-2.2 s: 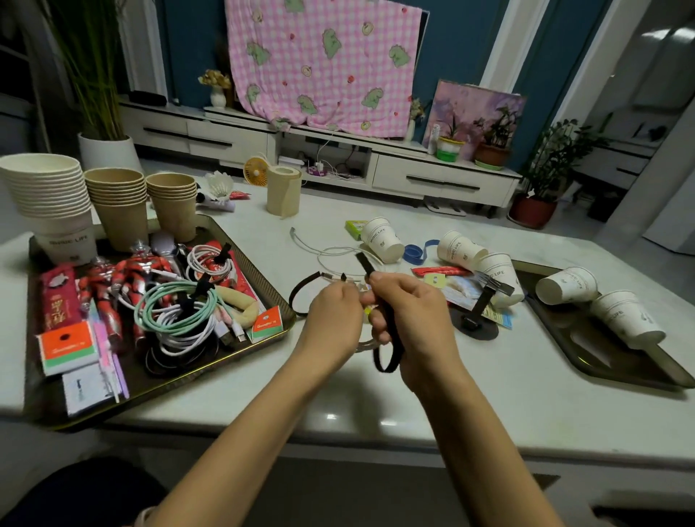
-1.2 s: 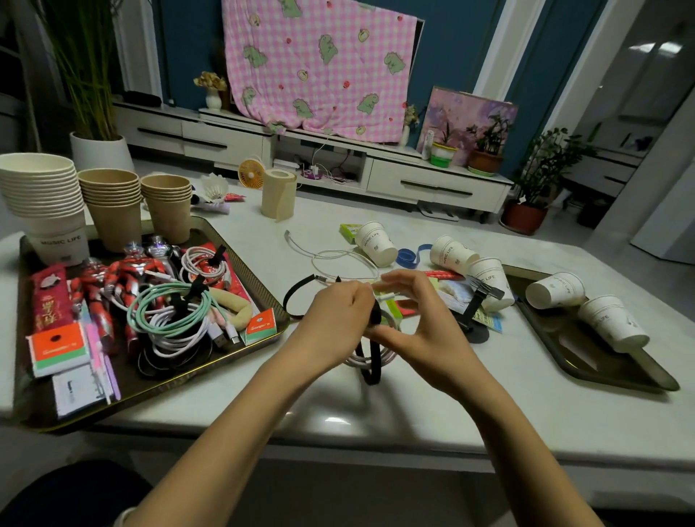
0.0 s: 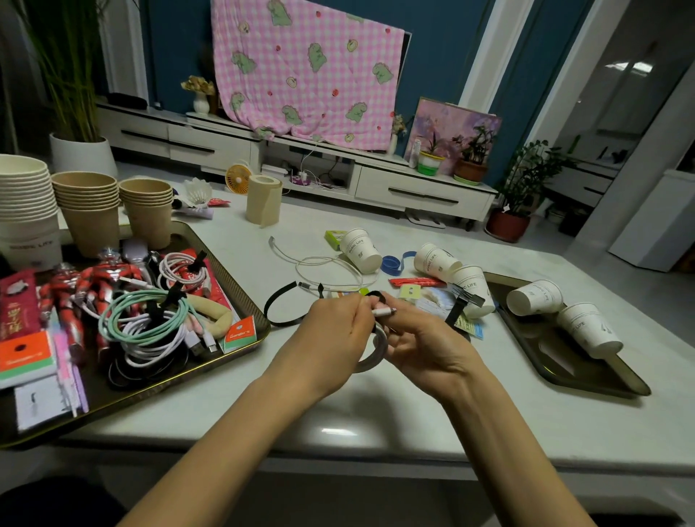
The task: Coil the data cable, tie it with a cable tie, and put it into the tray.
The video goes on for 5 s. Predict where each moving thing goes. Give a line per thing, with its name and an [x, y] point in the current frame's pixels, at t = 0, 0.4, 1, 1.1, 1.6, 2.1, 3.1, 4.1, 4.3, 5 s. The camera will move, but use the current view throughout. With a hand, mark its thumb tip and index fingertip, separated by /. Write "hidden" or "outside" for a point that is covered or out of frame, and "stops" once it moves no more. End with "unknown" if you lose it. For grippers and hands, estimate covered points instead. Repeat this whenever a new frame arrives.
grey coiled data cable: [369, 342] [363, 354] [358, 353] [358, 351] [388, 368] [386, 376] [385, 379] [324, 349] [324, 342] [241, 335]
black cable tie: [376, 298] [391, 277] [351, 359] [355, 336] [390, 355] [393, 349] [388, 361] [315, 322] [309, 301] [200, 282]
left hand: [367, 295]/[367, 317] [363, 306]/[357, 336] [343, 295]/[349, 320] [348, 292]/[347, 319] [388, 315]/[384, 349] [388, 321]/[403, 356] [372, 310]/[377, 343] [306, 300]/[307, 324] [302, 300]/[302, 322] [198, 272]/[218, 296]
right hand: [373, 319]/[364, 295] [376, 299]/[384, 271] [365, 349]/[347, 334] [364, 349]/[346, 332] [390, 344]/[407, 336] [413, 357]/[373, 323] [386, 354]/[392, 341] [308, 306]/[300, 300] [301, 287]/[287, 307] [198, 292]/[184, 269]

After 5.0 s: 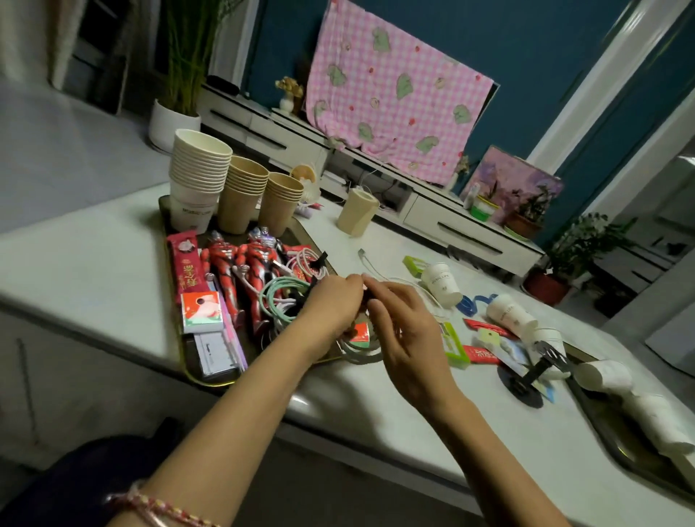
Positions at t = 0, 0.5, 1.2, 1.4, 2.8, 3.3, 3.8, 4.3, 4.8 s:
grey coiled data cable: [358, 339] [320, 283] [298, 255] [304, 258] [260, 245] [257, 239] stops
black cable tie: [364, 288] [320, 228] [302, 241] [303, 244] hidden hidden hidden hidden hidden
white data cable: [396, 283] [396, 283] [396, 283] [396, 283] [396, 283] [396, 283] [402, 288] [398, 285] [360, 282]
left hand: [355, 277]/[370, 303] [292, 218]/[297, 237] [288, 250]/[288, 241] [292, 258]/[295, 248] [260, 264]/[264, 258] [310, 266]/[319, 257] [366, 302]/[384, 302] [363, 264]/[385, 271] [382, 277]/[391, 289]
right hand: [372, 298]/[358, 274] [322, 231]/[318, 215] [331, 236]/[329, 233] [354, 289]/[352, 298] [302, 285]/[297, 285] [393, 304]/[402, 283] [420, 311]/[414, 309] [380, 298]/[370, 290] [372, 272]/[372, 280]

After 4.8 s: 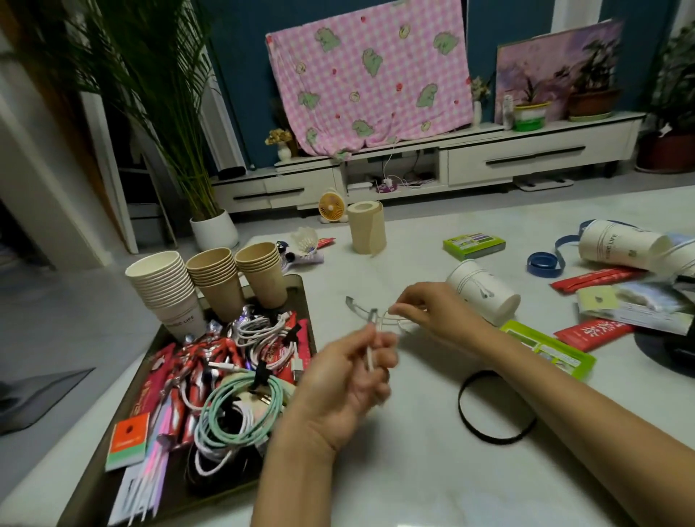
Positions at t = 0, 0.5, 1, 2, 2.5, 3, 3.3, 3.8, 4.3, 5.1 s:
white data cable: [382, 322] [362, 334] [385, 345] [400, 354] [390, 344] [344, 361] [327, 374] [362, 324] [331, 337] [364, 328]
white paper cup: [483, 291] [483, 291] [431, 335] [493, 276] [506, 302] stops
left hand: [380, 325]/[392, 342] [353, 318]/[362, 306] [335, 331]/[338, 335] [354, 358]/[363, 349] [350, 334]/[363, 331] [274, 314]/[299, 316] [252, 322]/[235, 340] [363, 322]/[389, 338] [304, 313]/[315, 312] [366, 314]/[362, 346]
right hand: [388, 305]/[395, 310] [367, 324]/[363, 324] [415, 295]/[402, 291] [536, 270]/[529, 271] [355, 329]/[348, 305] [353, 351]/[380, 356] [340, 369]/[355, 381] [360, 302]/[376, 309] [343, 336]/[335, 336] [346, 311]/[358, 319]

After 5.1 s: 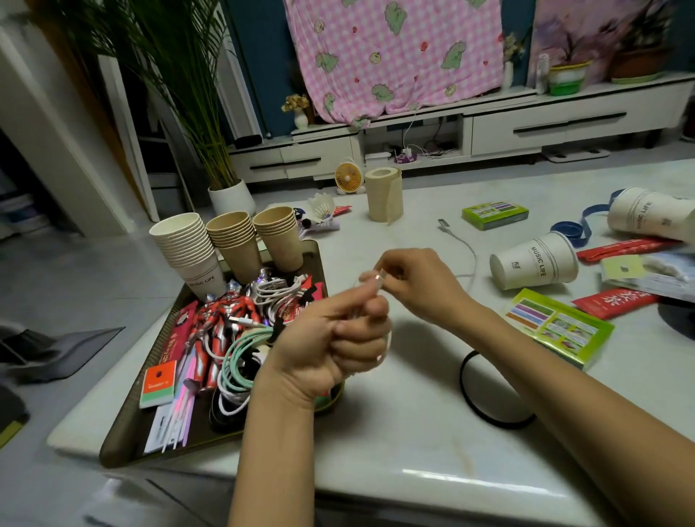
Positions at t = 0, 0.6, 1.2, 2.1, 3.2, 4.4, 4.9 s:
white data cable: [380, 288] [327, 301] [377, 324] [384, 343] [317, 284] [271, 328] [220, 336]
left hand: [383, 270]/[379, 300] [298, 284]/[307, 278] [366, 282]/[341, 299] [369, 269]/[377, 298] [270, 251]/[271, 266] [240, 286]/[251, 309] [199, 307]/[203, 310]
right hand: [362, 272]/[374, 281] [336, 302]/[333, 305] [368, 242]/[339, 254] [374, 275]/[380, 289] [388, 271]/[386, 280] [289, 277]/[319, 280] [246, 417]/[211, 387]

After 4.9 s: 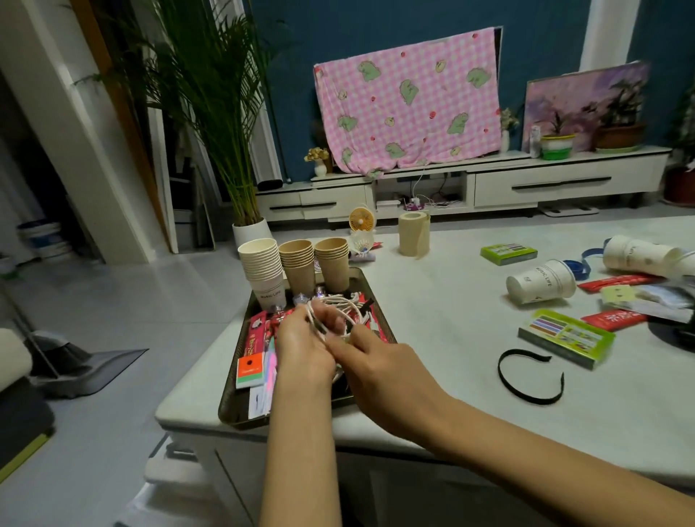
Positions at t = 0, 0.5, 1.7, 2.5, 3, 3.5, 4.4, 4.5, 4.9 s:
white data cable: [331, 319] [411, 348] [496, 325] [527, 343] [550, 322] [457, 317] [473, 342] [484, 344] [478, 324]
black cable tie: [530, 376] [530, 376] [530, 376] [530, 376] [530, 376] [530, 376] [533, 347] [534, 373] [505, 390]
left hand: [308, 301]/[322, 299] [396, 305]/[407, 321] [470, 290]/[486, 302] [501, 286]/[531, 309] [554, 310]/[549, 334] [434, 288]/[455, 304] [455, 314]/[473, 336] [463, 312]/[482, 336] [451, 302]/[478, 332]
right hand: [353, 378]/[328, 354] [413, 321]/[423, 327] [494, 276]/[477, 304] [527, 265]/[517, 310] [564, 304]/[550, 320] [540, 313]/[540, 325] [510, 316]/[504, 316] [496, 314]/[499, 328] [474, 322]/[494, 343]

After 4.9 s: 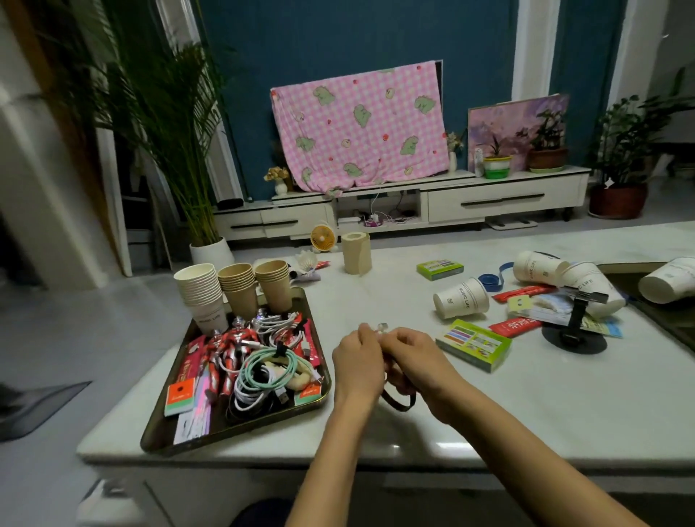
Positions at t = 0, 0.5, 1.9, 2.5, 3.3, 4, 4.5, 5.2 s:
white data cable: [382, 339] [395, 346] [473, 344] [450, 355] [448, 349] [433, 367] [423, 351] [427, 342]
black cable tie: [400, 397] [442, 373] [480, 350] [447, 376] [444, 346] [425, 325] [429, 336] [431, 362]
left hand: [359, 320]/[382, 346] [384, 294]/[394, 320] [469, 302]/[479, 338] [442, 324]/[452, 355] [429, 321]/[443, 348] [400, 326]/[420, 356] [400, 311]/[414, 332] [412, 307]/[424, 336]
right hand: [374, 338]/[385, 355] [405, 327]/[402, 343] [460, 347]/[458, 330] [444, 357]/[431, 347] [435, 325]/[434, 300] [416, 331]/[410, 329] [429, 356]/[415, 345] [426, 340]/[425, 347]

